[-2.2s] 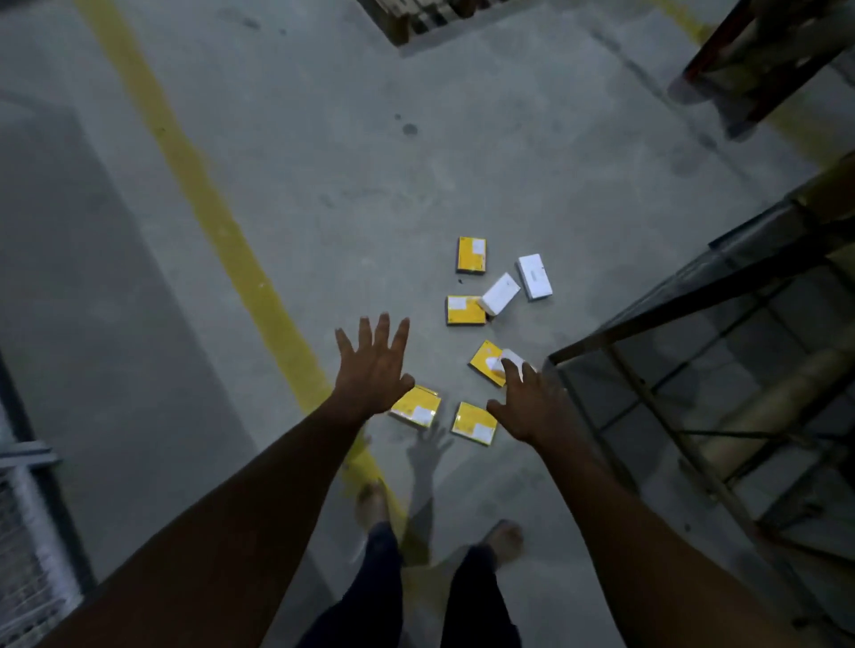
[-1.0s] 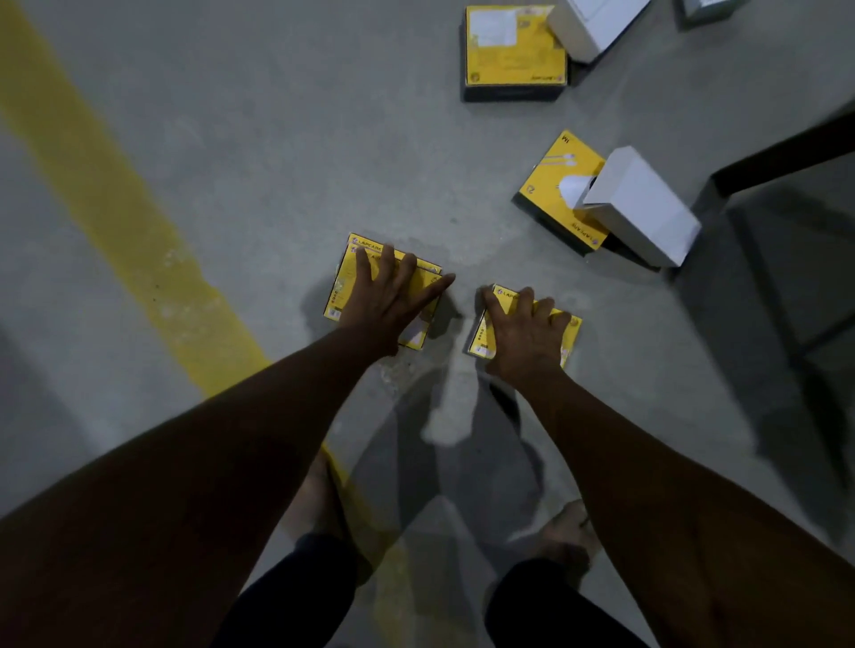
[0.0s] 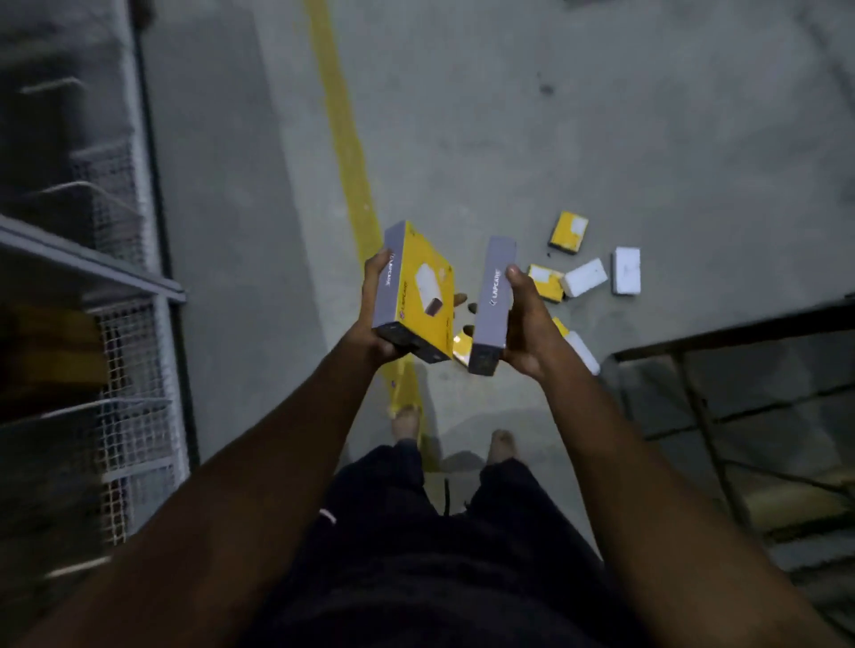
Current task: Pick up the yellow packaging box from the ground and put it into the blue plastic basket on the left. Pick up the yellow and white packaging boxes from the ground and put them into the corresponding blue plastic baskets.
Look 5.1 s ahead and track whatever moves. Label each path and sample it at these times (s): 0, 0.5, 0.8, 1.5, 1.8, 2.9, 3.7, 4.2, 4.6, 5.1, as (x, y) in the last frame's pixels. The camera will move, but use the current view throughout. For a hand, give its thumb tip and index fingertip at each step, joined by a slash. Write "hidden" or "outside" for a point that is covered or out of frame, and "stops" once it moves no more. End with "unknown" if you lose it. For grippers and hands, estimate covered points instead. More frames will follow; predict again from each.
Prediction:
yellow packaging box: (415, 293) (287, 381) (137, 582) outside hidden hidden hidden hidden hidden hidden
yellow packaging box: (493, 305) (382, 289) (256, 407) outside outside hidden outside outside hidden hidden
left hand: (395, 248)/(441, 257) (255, 373)/(308, 387) (21, 631)/(76, 568) unknown
right hand: (504, 273)/(480, 294) (369, 279)/(381, 233) (200, 464)/(179, 344) outside unknown

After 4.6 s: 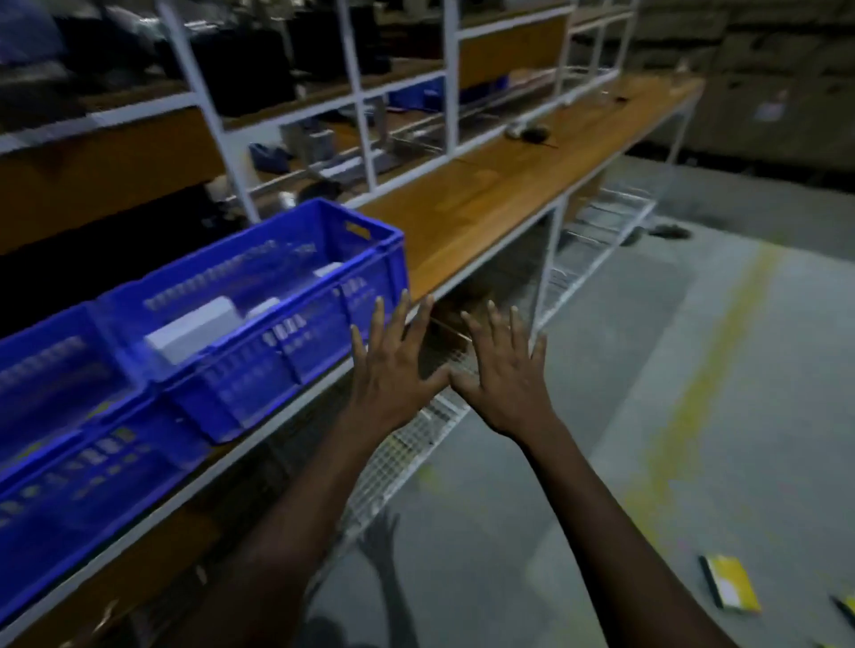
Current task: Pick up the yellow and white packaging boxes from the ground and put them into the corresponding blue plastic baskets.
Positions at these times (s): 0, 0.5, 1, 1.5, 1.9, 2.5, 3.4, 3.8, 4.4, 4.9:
left hand: (451, 367)/(423, 294) (723, 427)/(729, 354) outside outside outside (844, 639)/outside outside outside outside outside
right hand: (445, 363)/(466, 314) (766, 454)/(794, 419) outside outside outside outside outside outside outside outside

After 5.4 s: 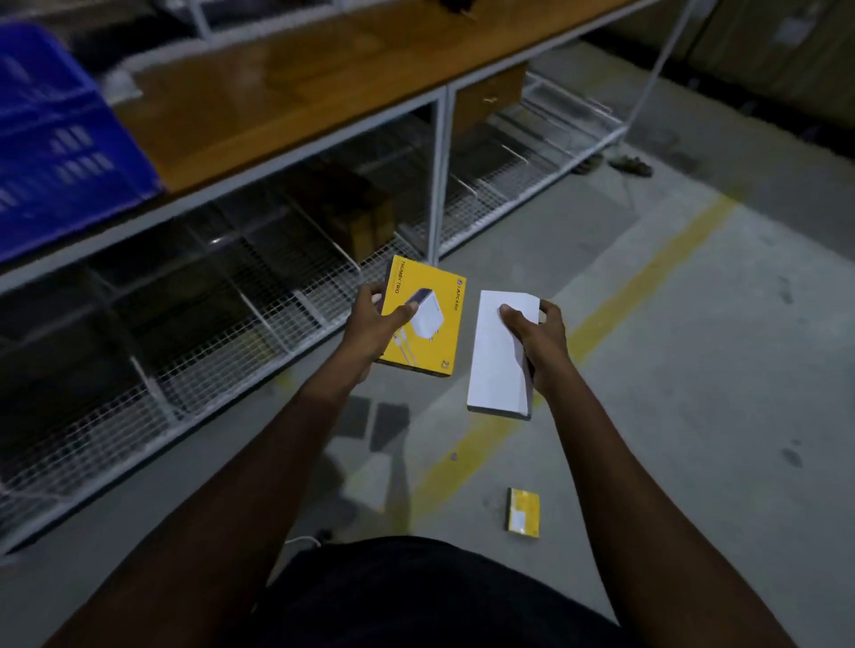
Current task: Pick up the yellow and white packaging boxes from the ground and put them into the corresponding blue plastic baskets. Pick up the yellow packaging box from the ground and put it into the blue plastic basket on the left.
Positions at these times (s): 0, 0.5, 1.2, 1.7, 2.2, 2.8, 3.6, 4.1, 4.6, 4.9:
yellow packaging box: (421, 315) (47, 266) outside outside outside outside outside outside hidden hidden
white packaging box: (502, 353) (218, 285) outside outside (16, 163) (16, 163) (16, 163) (16, 163) (16, 163) hidden
left hand: (412, 301)/(392, 289) (18, 260)/(26, 258) outside outside outside outside outside outside (44, 162)/(18, 96) (239, 230)/(237, 168)
right hand: (500, 308)/(528, 302) (174, 236)/(206, 230) outside outside outside outside outside outside (19, 172)/(56, 116) (222, 233)/(278, 185)

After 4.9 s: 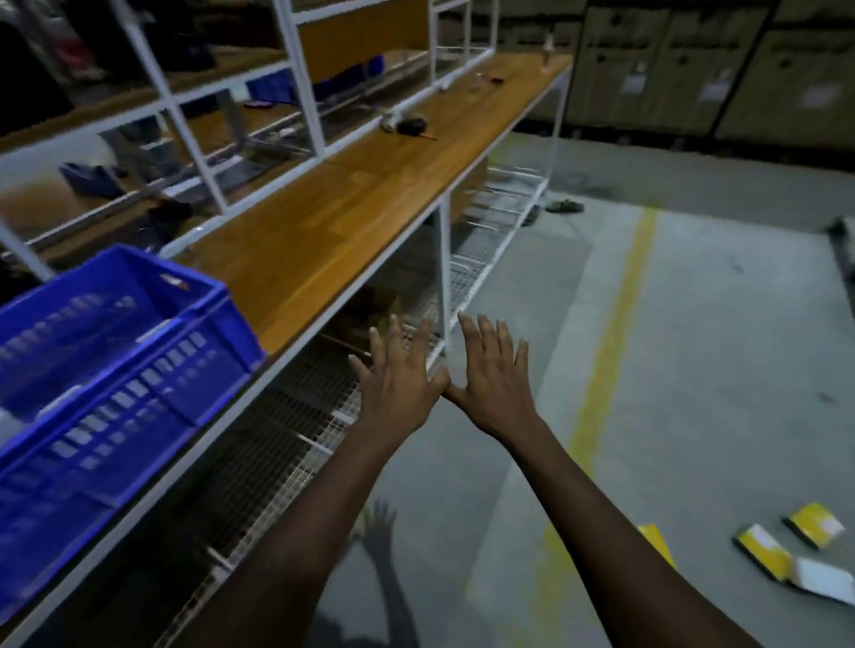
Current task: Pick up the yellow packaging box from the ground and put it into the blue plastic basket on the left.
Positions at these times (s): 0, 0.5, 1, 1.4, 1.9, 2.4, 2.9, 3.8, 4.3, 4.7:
yellow packaging box: (655, 544) (655, 544) (655, 544) (655, 544) (655, 544) (655, 544) (650, 541) (724, 526) (706, 461) (660, 421)
yellow packaging box: (764, 550) (764, 550) (764, 550) (764, 550) (764, 550) (764, 550) (764, 550) (746, 541) (744, 477) (707, 424)
left hand: (445, 365)/(423, 313) (680, 426)/(683, 364) (801, 451)/(826, 400) (818, 416)/(819, 369) (837, 434)/(781, 391) (726, 511)/(687, 474) (683, 557)/(645, 527) (734, 530)/(704, 510) (717, 455)/(706, 461) unknown
right hand: (435, 374)/(464, 315) (720, 427)/(767, 403) outside outside outside (787, 522)/(795, 506) (741, 564)/(745, 541) (725, 536)/(741, 521) (742, 454)/(726, 468) unknown

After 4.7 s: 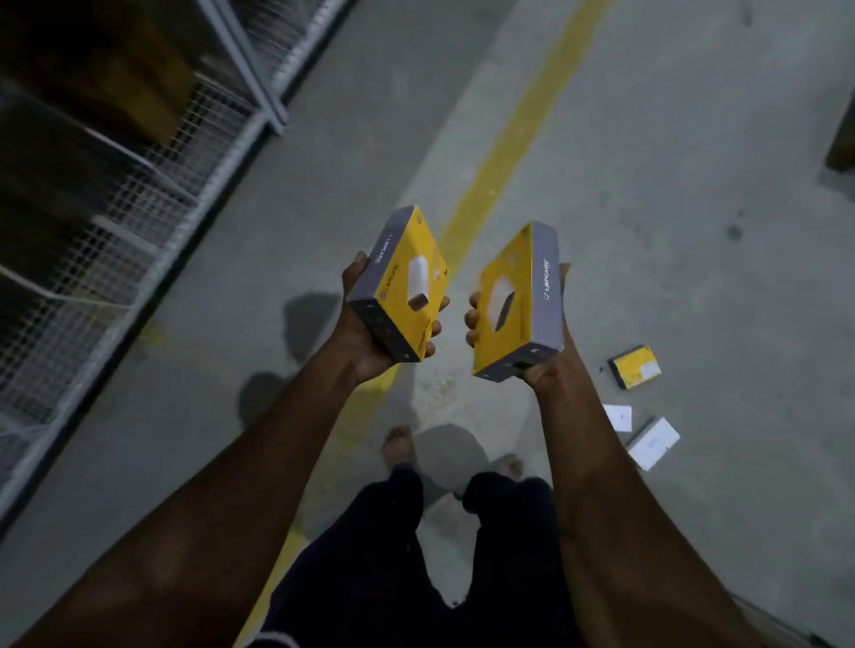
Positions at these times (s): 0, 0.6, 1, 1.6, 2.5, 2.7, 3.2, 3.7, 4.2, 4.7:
yellow packaging box: (411, 308) (124, 198) outside outside hidden hidden hidden hidden hidden hidden
yellow packaging box: (480, 311) (295, 160) outside outside hidden hidden hidden hidden outside outside

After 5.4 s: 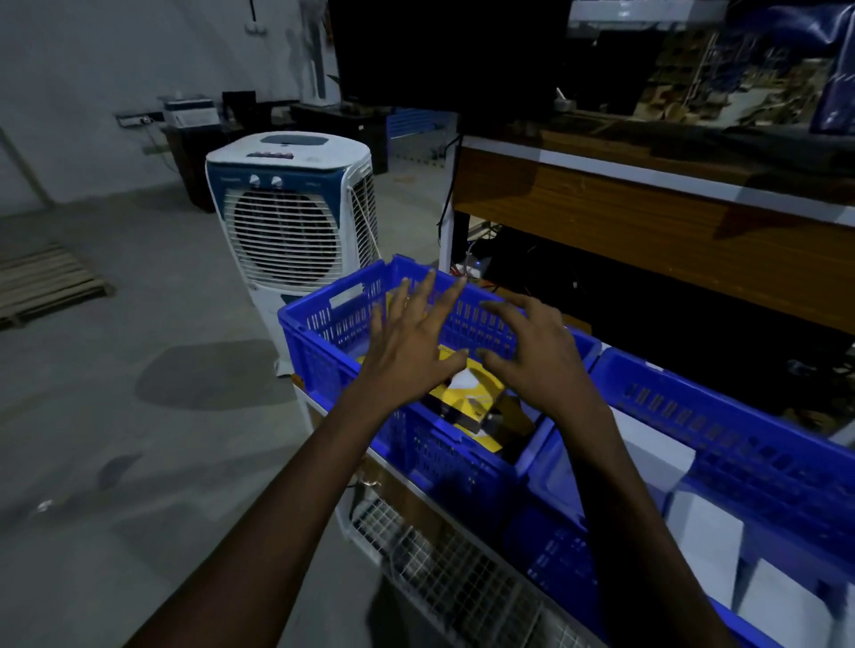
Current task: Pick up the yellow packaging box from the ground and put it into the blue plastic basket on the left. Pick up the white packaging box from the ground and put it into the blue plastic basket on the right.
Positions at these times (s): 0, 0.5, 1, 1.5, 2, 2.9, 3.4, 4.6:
left hand: (468, 350)/(458, 272) (573, 437)/(560, 346) outside unknown
right hand: (478, 349)/(485, 304) (562, 436)/(587, 379) outside unknown

